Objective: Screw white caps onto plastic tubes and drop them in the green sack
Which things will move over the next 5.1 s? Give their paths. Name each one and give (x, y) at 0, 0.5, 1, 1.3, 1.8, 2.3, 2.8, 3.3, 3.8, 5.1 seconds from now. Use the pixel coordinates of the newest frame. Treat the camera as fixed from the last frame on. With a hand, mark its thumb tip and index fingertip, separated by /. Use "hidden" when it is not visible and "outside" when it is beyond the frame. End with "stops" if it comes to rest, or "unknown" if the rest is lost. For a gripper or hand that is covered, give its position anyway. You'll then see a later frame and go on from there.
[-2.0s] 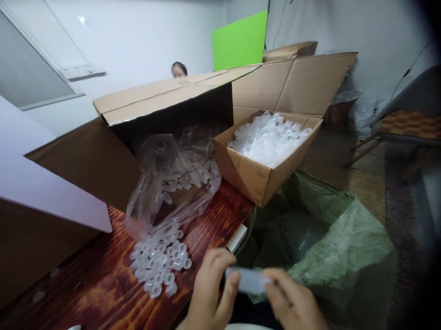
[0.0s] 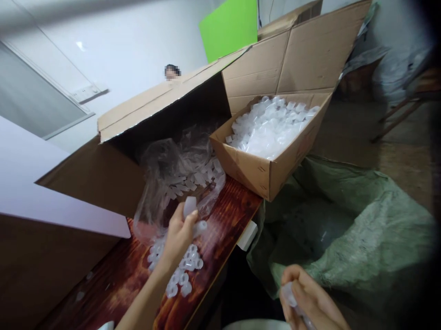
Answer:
translucent plastic tube: (190, 207) (233, 260) (236, 271) (237, 273) (241, 274) outside (215, 275) (239, 297) (249, 315) outside
translucent plastic tube: (198, 228) (239, 305) (245, 313) (248, 317) (255, 325) hidden hidden hidden hidden hidden
handful of white caps: hidden (250, 311) hidden hidden hidden hidden (288, 326) (279, 304) (267, 327) hidden
left hand: (194, 210)/(195, 214) (240, 263)/(240, 271) (243, 279)/(242, 273) (243, 283)/(243, 278) (249, 281)/(249, 286) outside/(256, 299) (224, 279)/(218, 259) (245, 294)/(234, 274) (241, 284)/(243, 307) (256, 283)/outside

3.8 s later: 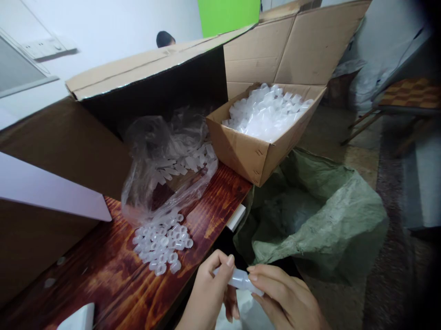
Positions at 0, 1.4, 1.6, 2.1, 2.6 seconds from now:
translucent plastic tube: (241, 280) (247, 295) (257, 292) (249, 293) (250, 280)
left hand: (235, 254)/(234, 275) (245, 255)/(248, 312) (248, 259)/(245, 297) (244, 257)/(234, 295) (239, 252)/(228, 284)
right hand: (264, 296)/(254, 284) (276, 318)/(260, 304) (271, 307)/(266, 294) (274, 308)/(262, 299) (275, 306)/(264, 286)

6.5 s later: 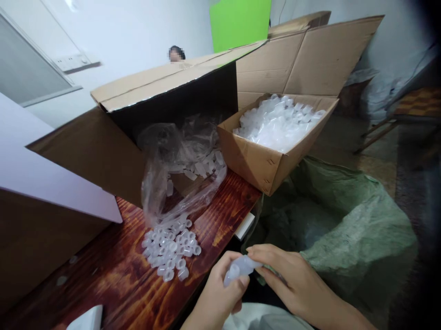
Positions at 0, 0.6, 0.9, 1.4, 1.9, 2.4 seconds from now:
pair of translucent plastic tubes: (239, 269) (242, 281) (240, 294) (245, 306) (245, 314) (253, 315)
handful of white caps: (256, 262) (259, 277) hidden hidden hidden hidden
left hand: (249, 276)/(246, 266) (234, 267)/(245, 273) (240, 272)/(242, 289) (240, 276)/(243, 300) (241, 278)/(240, 307) (242, 274)/(248, 299)
right hand: (263, 269)/(249, 262) (266, 281)/(253, 274) (273, 303)/(254, 299) outside/(255, 288) outside/(259, 287) (267, 313)/(262, 310)

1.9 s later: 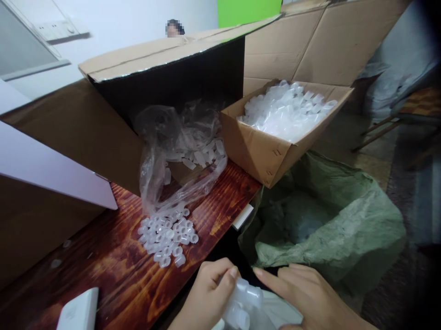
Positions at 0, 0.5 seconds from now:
left hand: (240, 267)/(237, 294) (240, 263)/(244, 287)
right hand: (277, 329)/(257, 277) (266, 303)/(259, 298)

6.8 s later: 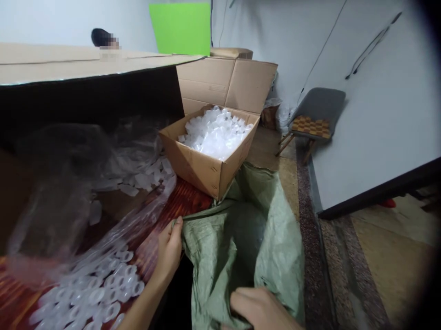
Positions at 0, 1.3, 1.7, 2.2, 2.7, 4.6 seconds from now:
green woven sack: (245, 249) (234, 254) (230, 253) (236, 238) (239, 239) (241, 239)
small cardboard box of white plastic parts: (212, 144) (214, 143) (214, 143) (209, 136) (212, 143) (205, 149)
left hand: (181, 220)/(181, 234) (212, 217)/(201, 230) (214, 218)/(205, 223) (190, 193)/(186, 197) (187, 194)/(181, 191) (183, 260)/(184, 242)
right hand: (226, 325)/(247, 324) (203, 171)/(212, 165) (196, 147)/(204, 151) (178, 112)/(185, 115) (186, 152)/(190, 155) (231, 261)/(229, 256)

